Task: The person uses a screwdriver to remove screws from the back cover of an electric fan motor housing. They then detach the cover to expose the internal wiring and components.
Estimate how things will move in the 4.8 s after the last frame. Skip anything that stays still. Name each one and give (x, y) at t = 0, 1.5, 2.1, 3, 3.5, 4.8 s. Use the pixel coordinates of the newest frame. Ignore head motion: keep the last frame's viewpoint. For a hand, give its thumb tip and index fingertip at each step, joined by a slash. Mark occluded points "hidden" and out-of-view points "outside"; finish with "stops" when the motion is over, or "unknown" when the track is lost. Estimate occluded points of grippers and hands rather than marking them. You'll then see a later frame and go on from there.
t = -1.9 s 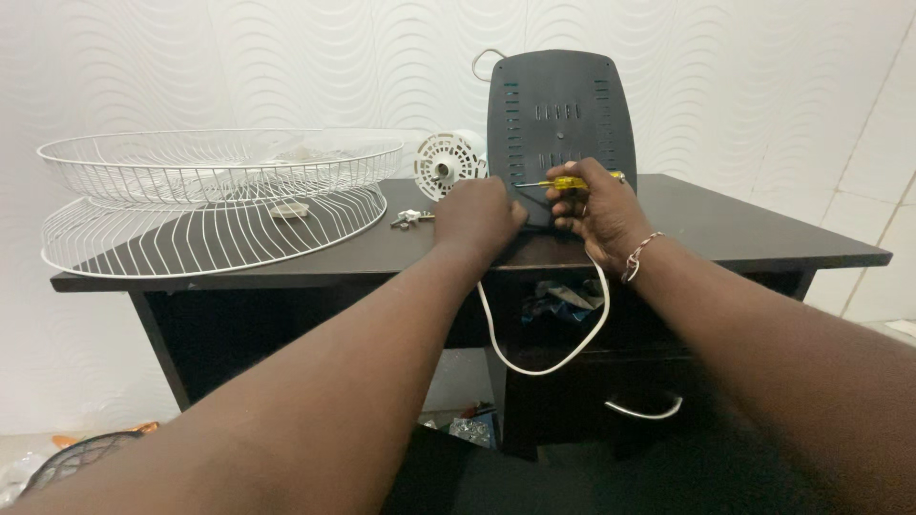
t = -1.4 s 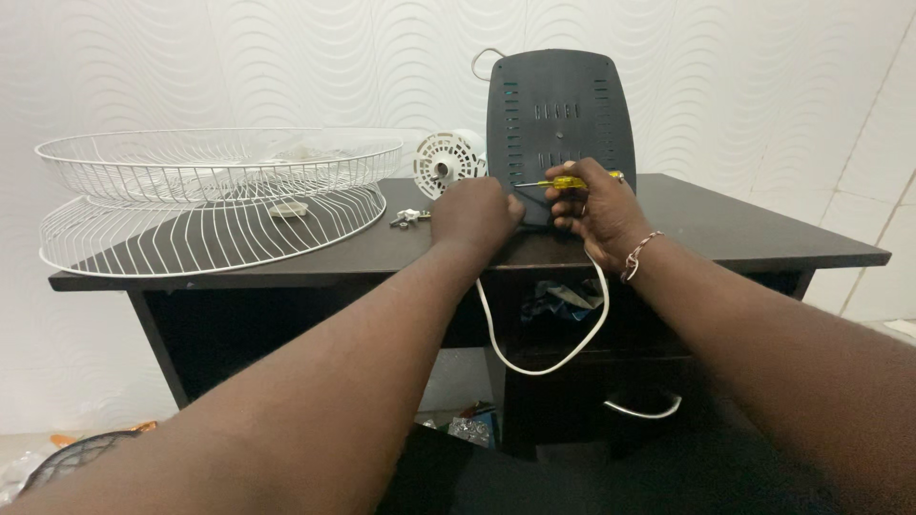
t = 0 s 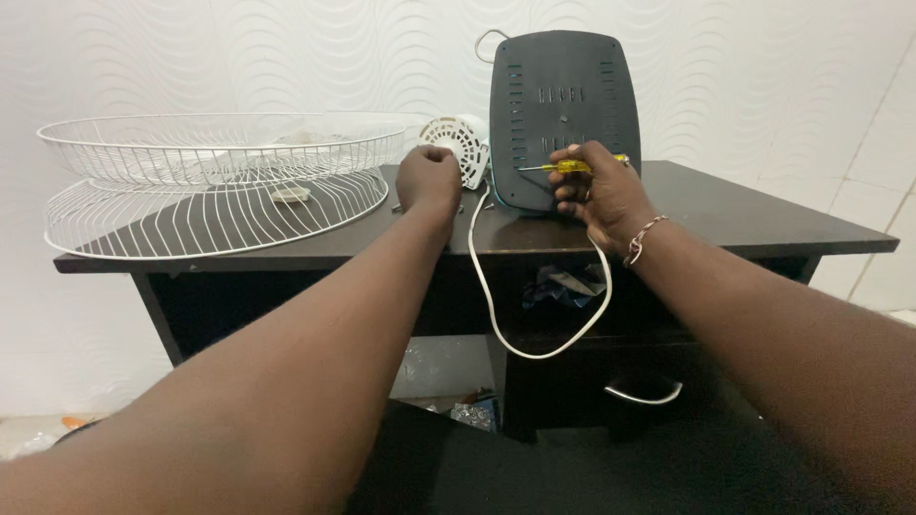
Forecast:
yellow-handled screwdriver: (572, 166) (583, 145) (664, 58) (667, 146) (666, 139) (702, 145)
dark grey vented cover plate: (564, 120) (573, 119) (559, 117) (558, 115) (558, 113) (586, 123)
table fan body with teal base: (497, 150) (509, 172) (509, 189) (506, 189) (505, 180) (503, 125)
left hand: (449, 160)/(447, 160) (523, 104)/(491, 27) (508, 107)/(470, 49) (510, 144)/(465, 76) (515, 158)/(466, 88) (497, 148)/(479, 98)
right hand: (573, 148)/(555, 160) (585, 127)/(572, 134) (657, 33)/(655, 43) (642, 131)/(645, 134) (634, 128)/(647, 128) (679, 128)/(670, 122)

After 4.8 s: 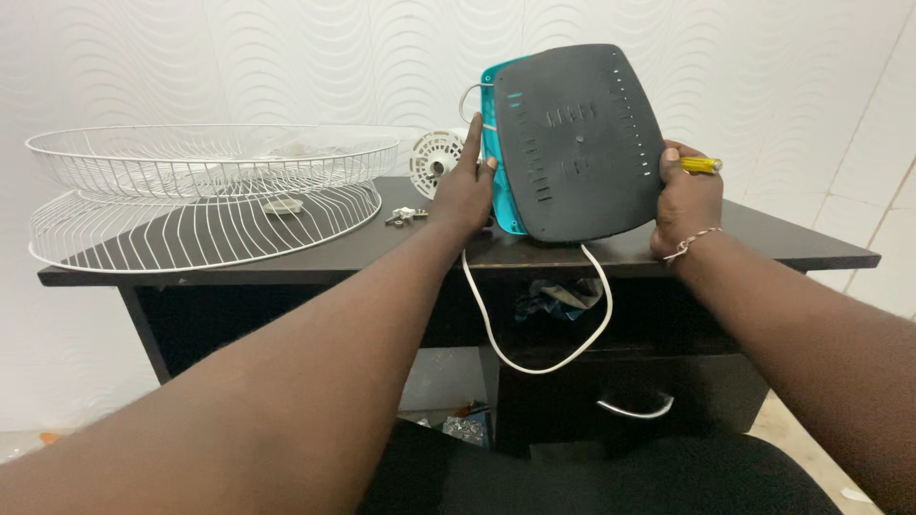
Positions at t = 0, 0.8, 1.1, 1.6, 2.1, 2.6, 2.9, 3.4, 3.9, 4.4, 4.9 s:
yellow-handled screwdriver: (693, 164) (775, 213) (759, 189) hidden hidden hidden (659, 170) (650, 165) stops
dark grey vented cover plate: (580, 142) (730, 136) (713, 175) (656, 187) (650, 192) (644, 196) stops
table fan body with teal base: (501, 150) (559, 145) (560, 144) (560, 143) (553, 144) stops
left hand: (493, 165)/(475, 116) (494, 171)/(467, 113) (507, 186)/(455, 115) (512, 197)/(459, 119) (516, 196)/(459, 136) (514, 192)/(485, 170) (514, 195)/(485, 179) stops
right hand: (671, 148)/(662, 142) (698, 259)/(728, 249) (666, 237)/(690, 219) (680, 188)/(690, 180) (645, 168)/(645, 194) (634, 165)/(635, 203) (641, 162)/(657, 181) (634, 162)/(660, 149) (634, 160)/(654, 154) (631, 158)/(646, 160) (629, 158)/(642, 164)

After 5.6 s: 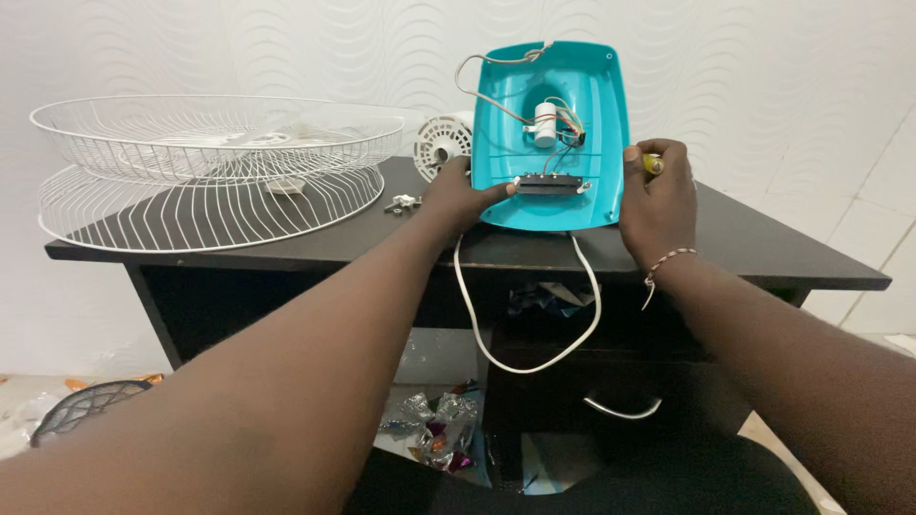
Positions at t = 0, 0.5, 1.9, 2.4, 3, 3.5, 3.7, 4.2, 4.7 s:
yellow-handled screwdriver: (650, 163) (645, 158) (557, 165) (559, 158) (564, 158) (566, 157) (565, 156) (559, 161) (544, 150)
left hand: (513, 191)/(483, 172) (515, 192)/(478, 167) (524, 200)/(516, 179) stops
right hand: (631, 149)/(646, 153) (629, 148)/(645, 145) (546, 167)/(560, 138) (557, 160)/(582, 112) (570, 159)/(590, 108) (568, 162)/(588, 112) (565, 162)/(580, 113) (562, 166)/(577, 122) (527, 155)/(544, 113)

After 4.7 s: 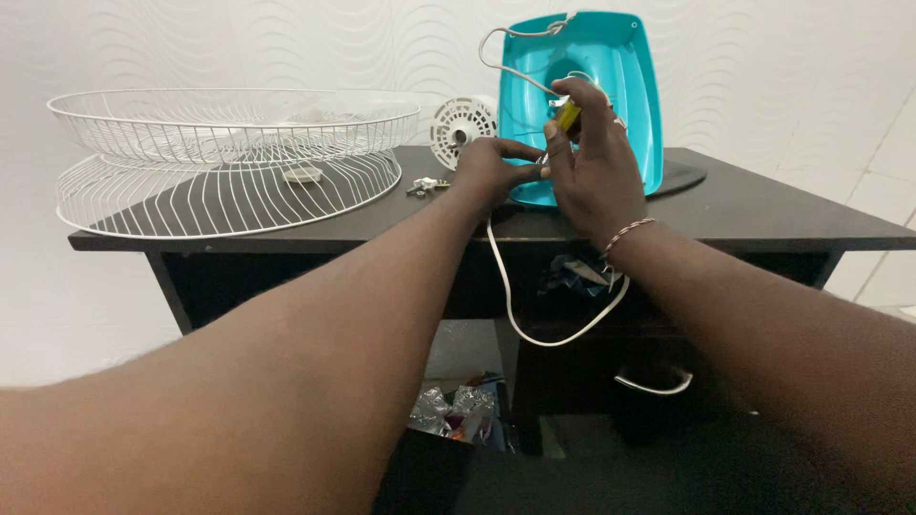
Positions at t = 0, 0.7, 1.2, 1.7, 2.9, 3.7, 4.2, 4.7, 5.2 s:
yellow-handled screwdriver: (563, 123) (547, 126) (545, 127) (545, 134) (548, 123) (539, 136) (536, 142) (542, 128) (544, 128)
left hand: (546, 176)/(536, 160) (541, 173)/(532, 162) (545, 174)/(536, 159) (544, 173)/(530, 157) (545, 171)/(517, 111) (536, 171)/(527, 150) (534, 160)/(526, 145) (538, 173)/(527, 158) (541, 174)/(530, 161)
right hand: (545, 129)/(564, 83) (535, 138)/(535, 78) (546, 144)/(543, 72) (522, 140)/(531, 100) (546, 137)/(539, 77) (521, 146)/(524, 105) (525, 151)/(520, 113) (535, 146)/(529, 84) (539, 142)/(536, 81)

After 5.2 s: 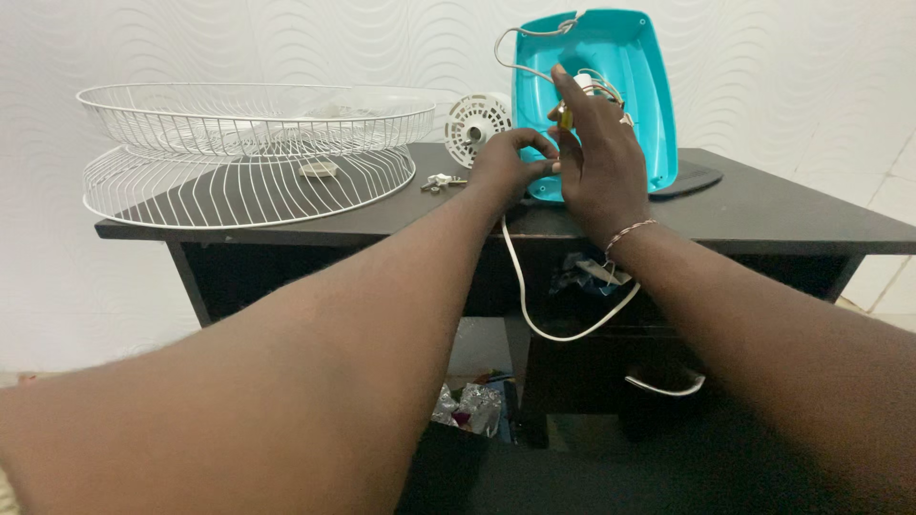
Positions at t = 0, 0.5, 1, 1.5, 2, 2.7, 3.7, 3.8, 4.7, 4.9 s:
yellow-handled screwdriver: (564, 123) (555, 133) (559, 136) (557, 138) (560, 128) (566, 131) (562, 131) (565, 128) (661, 112) (677, 146)
left hand: (559, 171)/(548, 158) (554, 167)/(544, 150) (553, 165)/(544, 146) (554, 164)/(546, 153) (554, 163)/(548, 150) (551, 166)/(545, 155) (559, 161)/(548, 144) (557, 165)/(545, 155) (566, 166)/(565, 137) (568, 162)/(569, 149)
right hand: (559, 137)/(558, 75) (551, 143)/(541, 87) (543, 145)/(540, 110) (542, 153)/(541, 107) (552, 145)/(545, 91) (547, 138)/(553, 107) (547, 144)/(553, 92) (550, 139)/(554, 94) (669, 107)/(724, 69) (706, 137)/(751, 132)

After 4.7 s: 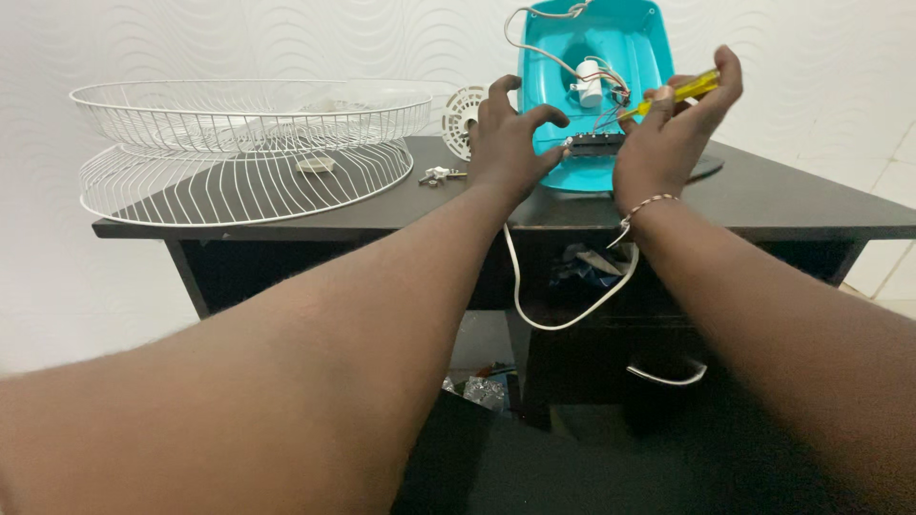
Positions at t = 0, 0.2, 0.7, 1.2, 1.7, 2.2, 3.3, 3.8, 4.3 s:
yellow-handled screwdriver: (658, 102) (675, 136) (663, 136) (660, 136) (656, 134) (655, 136) (686, 137) (681, 134) (698, 103)
small metal screw: (567, 143) (567, 143) (563, 144) (549, 117) (494, 134) (465, 177) (467, 191) stops
left hand: (563, 158)/(562, 129) (565, 154)/(566, 141) (566, 153)/(550, 151) (551, 122)/(532, 132) (499, 134)/(477, 143) (463, 187)/(451, 183) (604, 153)/(626, 102) (601, 180)/(623, 126) (597, 181)/(625, 129)
right hand: (667, 96)/(722, 57) (704, 126)/(750, 121) (688, 122)/(726, 119) (683, 123)/(720, 118) (678, 121)/(716, 116) (678, 124)/(713, 119) (726, 112)/(739, 128) (716, 109)/(730, 119) (714, 79)/(743, 59)

